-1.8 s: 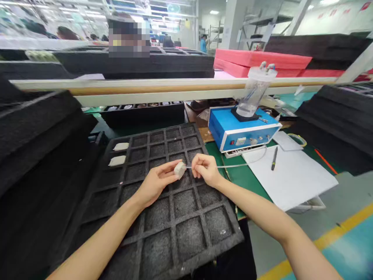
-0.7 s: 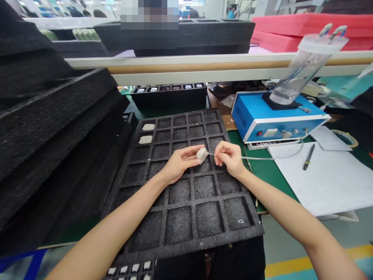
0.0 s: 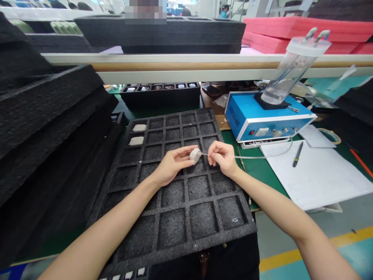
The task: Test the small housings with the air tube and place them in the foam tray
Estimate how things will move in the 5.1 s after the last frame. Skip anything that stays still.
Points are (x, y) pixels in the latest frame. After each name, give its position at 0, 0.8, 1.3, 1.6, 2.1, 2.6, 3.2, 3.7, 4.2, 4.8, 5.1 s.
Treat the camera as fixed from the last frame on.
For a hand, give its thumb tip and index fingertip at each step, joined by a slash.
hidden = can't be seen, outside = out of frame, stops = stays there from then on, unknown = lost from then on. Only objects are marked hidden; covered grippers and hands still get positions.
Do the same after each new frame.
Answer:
small white square housing: (195, 155) (195, 155) (194, 154) (191, 152) (193, 154) (196, 155) (195, 159) (188, 161) stops
small white square housing: (136, 141) (136, 141) (136, 141) (136, 141) (136, 141) (136, 141) (136, 141) (138, 141) (139, 140) (195, 148) (194, 148)
thin clear air tube: (252, 157) (252, 158) (252, 159) (255, 155) (252, 161) (257, 169) (257, 175) stops
left hand: (197, 163)/(198, 147) (196, 162)/(198, 147) (196, 161)/(197, 147) (191, 153)/(197, 148) (193, 153)/(195, 149) (197, 158)/(196, 153) (195, 158)/(195, 154) (145, 143)/(149, 143) (141, 144)/(137, 138) (195, 156)/(195, 142) (194, 156)/(196, 143)
right hand: (211, 155)/(210, 157) (211, 155)/(210, 157) (212, 154)/(211, 157) (215, 133)/(208, 140) (198, 153)/(198, 153) (202, 156)/(204, 160) (211, 143)/(209, 144) (211, 147)/(210, 147) (211, 147)/(210, 147) (204, 149)/(200, 150) (200, 154)/(197, 152)

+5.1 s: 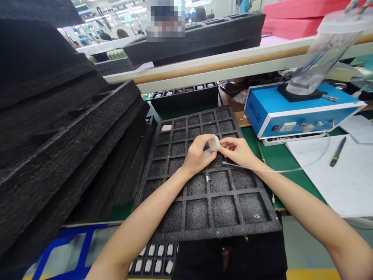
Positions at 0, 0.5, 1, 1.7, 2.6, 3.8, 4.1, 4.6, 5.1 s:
small white square housing: (209, 155) (209, 155) (209, 155) (209, 155) (209, 155) (209, 144) (211, 145) stops
small white square housing: (214, 143) (216, 144) (213, 139) (217, 143) hidden (162, 140) stops

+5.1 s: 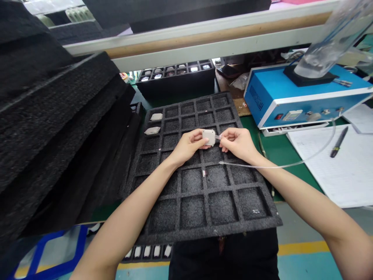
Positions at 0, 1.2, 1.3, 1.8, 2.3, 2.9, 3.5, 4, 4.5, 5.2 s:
small white square housing: (209, 138) (207, 137) (210, 139) (208, 140) (205, 137) (205, 139) (199, 136) (206, 138) (208, 139) (209, 142)
thin clear air tube: (283, 166) (283, 166) (283, 166) (283, 166) (283, 166) (337, 210) (271, 132) (280, 141) (278, 140) (273, 143)
left hand: (212, 140)/(212, 134) (211, 141)/(212, 134) (210, 142)/(213, 136) (211, 143)/(215, 140) (207, 139)/(211, 136) (207, 141)/(209, 137) (199, 131)/(207, 127) (207, 138)/(212, 129) (208, 140)/(213, 130) (209, 142)/(214, 131)
right hand: (221, 141)/(220, 142) (217, 142)/(218, 144) (215, 141)/(218, 146) (214, 143)/(217, 146) (234, 140)/(234, 140) (342, 220)/(325, 211) (226, 119)/(218, 118) (227, 137)/(228, 137) (226, 138)/(226, 137) (224, 137)/(225, 139)

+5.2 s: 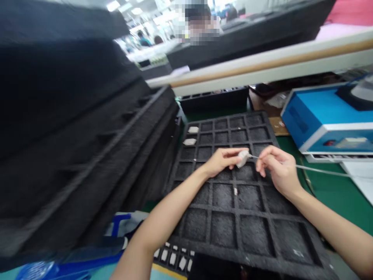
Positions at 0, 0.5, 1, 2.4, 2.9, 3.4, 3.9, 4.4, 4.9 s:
thin clear air tube: (321, 171) (318, 170) (332, 171) (329, 170) (328, 169) (328, 169) (327, 169) stops

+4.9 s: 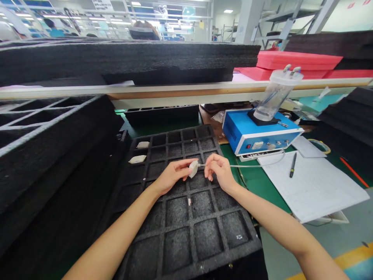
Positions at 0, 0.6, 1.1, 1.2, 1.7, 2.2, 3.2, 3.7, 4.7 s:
thin clear air tube: (248, 166) (247, 166) (247, 166) (247, 166) (249, 166) (248, 166) (252, 178) stops
left hand: (195, 170)/(199, 159) (195, 170)/(199, 159) (195, 170)/(199, 160) (195, 170)/(199, 160) (194, 171)/(199, 160) (194, 171)/(199, 161) (189, 162)/(197, 161) (192, 166)/(196, 165) (197, 169)/(200, 166)
right hand: (208, 167)/(208, 166) (208, 166)/(207, 166) (208, 166)/(208, 166) (208, 166)/(208, 166) (209, 166)/(209, 166) (208, 167)/(208, 167) (213, 156)/(218, 145) (196, 166)/(198, 170) (202, 169)/(203, 172)

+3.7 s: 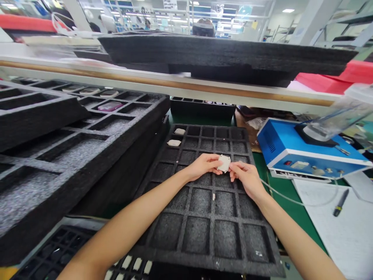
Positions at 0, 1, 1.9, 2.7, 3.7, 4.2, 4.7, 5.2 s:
small white square housing: (174, 142) (174, 142) hidden (223, 163) (224, 166) (223, 165) (224, 166) (216, 155)
thin clear air tube: (283, 195) (283, 195) (283, 195) (283, 195) (283, 195) (283, 195) (283, 195) (293, 212)
right hand: (229, 164)/(228, 169) (232, 169)/(231, 172) (235, 164)/(235, 171) (236, 168)/(235, 169) (233, 172)/(233, 174) (230, 170)/(231, 174) (230, 170)/(231, 177) (240, 180)/(237, 167)

